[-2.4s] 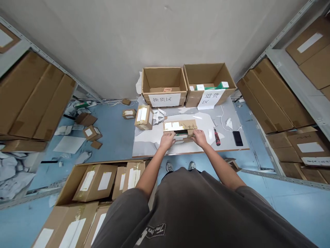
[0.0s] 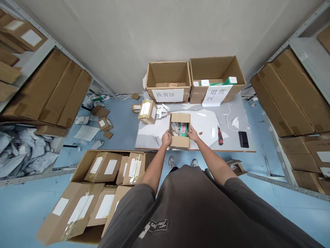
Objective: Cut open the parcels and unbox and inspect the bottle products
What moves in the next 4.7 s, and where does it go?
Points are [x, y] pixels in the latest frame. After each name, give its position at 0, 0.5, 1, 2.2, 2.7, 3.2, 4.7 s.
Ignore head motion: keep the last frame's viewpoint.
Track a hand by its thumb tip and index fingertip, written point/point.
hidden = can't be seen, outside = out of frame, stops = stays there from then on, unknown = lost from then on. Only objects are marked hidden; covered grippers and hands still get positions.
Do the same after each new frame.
brown cardboard parcel with paper padding: [180, 130] [177, 130] [176, 133] [176, 130] [177, 130] [172, 129] [162, 130]
green product box: [184, 130] [184, 130] [184, 130] [184, 130] [184, 130] [184, 130] [167, 125]
left hand: [169, 135]/[169, 130] [177, 133]/[174, 136] [172, 154]/[171, 143] [171, 151]/[170, 148] [172, 150]/[171, 147] [165, 147]/[166, 145] [172, 134]/[165, 130]

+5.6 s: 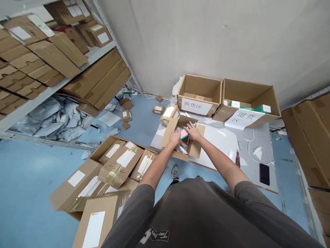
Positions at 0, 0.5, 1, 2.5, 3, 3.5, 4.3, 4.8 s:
green product box: [184, 134] [186, 130] [198, 120] [234, 129] [240, 132] [235, 126] [232, 127] [232, 127]
left hand: [181, 142]/[180, 132] [179, 131]/[185, 126] unknown
right hand: [190, 136]/[183, 128] [189, 135]/[188, 127] [198, 127]/[203, 124] [231, 138]/[230, 133] [238, 140]/[238, 136] [230, 137]/[236, 135] [228, 140]/[228, 136] [229, 139]/[230, 136]

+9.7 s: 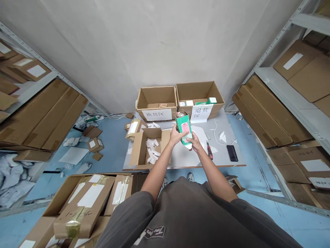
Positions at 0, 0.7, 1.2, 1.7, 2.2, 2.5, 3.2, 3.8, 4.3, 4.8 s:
green product box: [185, 129] [185, 129] [186, 136] [183, 142] [184, 144] [183, 142] stops
pink bottle with silver lid: hidden hidden [184, 129] [182, 141] [182, 143] [182, 142] stops
left hand: [188, 132]/[182, 125] [187, 131]/[181, 122] [186, 139]/[183, 129] [184, 145]/[181, 138] [183, 147]/[181, 139] [183, 148]/[180, 137] [183, 146]/[176, 135] [184, 146]/[176, 134] unknown
right hand: [186, 137]/[186, 131] [187, 137]/[185, 133] [187, 142]/[186, 136] [183, 146]/[184, 142] [183, 149]/[184, 139] [185, 149]/[187, 139] [236, 154]/[241, 155] [232, 153]/[238, 155] [224, 144]/[231, 140] [190, 146]/[191, 136]

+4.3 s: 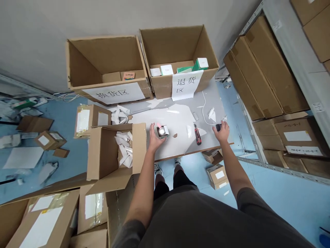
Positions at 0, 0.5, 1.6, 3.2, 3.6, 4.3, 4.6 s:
pink bottle with silver lid: [162, 131] [162, 131] [164, 130] [161, 126] [163, 124] [159, 126] [154, 130]
right hand: [214, 127]/[221, 121] [174, 138]/[175, 123] [166, 138]/[164, 126] [158, 144]/[161, 124] [156, 141]/[168, 122] [152, 144]/[168, 124] [152, 153]/[158, 129]

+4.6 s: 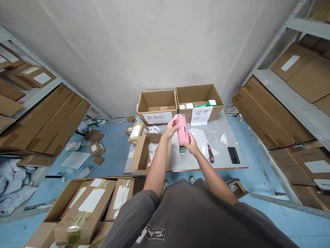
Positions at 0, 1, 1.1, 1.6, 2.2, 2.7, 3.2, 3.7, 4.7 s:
pink bottle with silver lid: [183, 130] [182, 130] [183, 129] [190, 128] [186, 126] [188, 129] [194, 129] [195, 128] [192, 130]
left hand: [182, 125]/[181, 115] [181, 125]/[181, 117] [182, 125]/[182, 117] [190, 124]/[188, 116] [185, 124]/[184, 112] [188, 126]/[188, 116] [194, 126]/[191, 116] [196, 127]/[191, 116] [196, 128]/[190, 120]
right hand: [180, 142]/[184, 132] [179, 143]/[185, 132] [180, 143]/[186, 132] [188, 141]/[192, 130] [183, 139]/[188, 128] [186, 141]/[189, 130] [192, 141]/[194, 130] [193, 141]/[195, 130] [192, 142]/[194, 132]

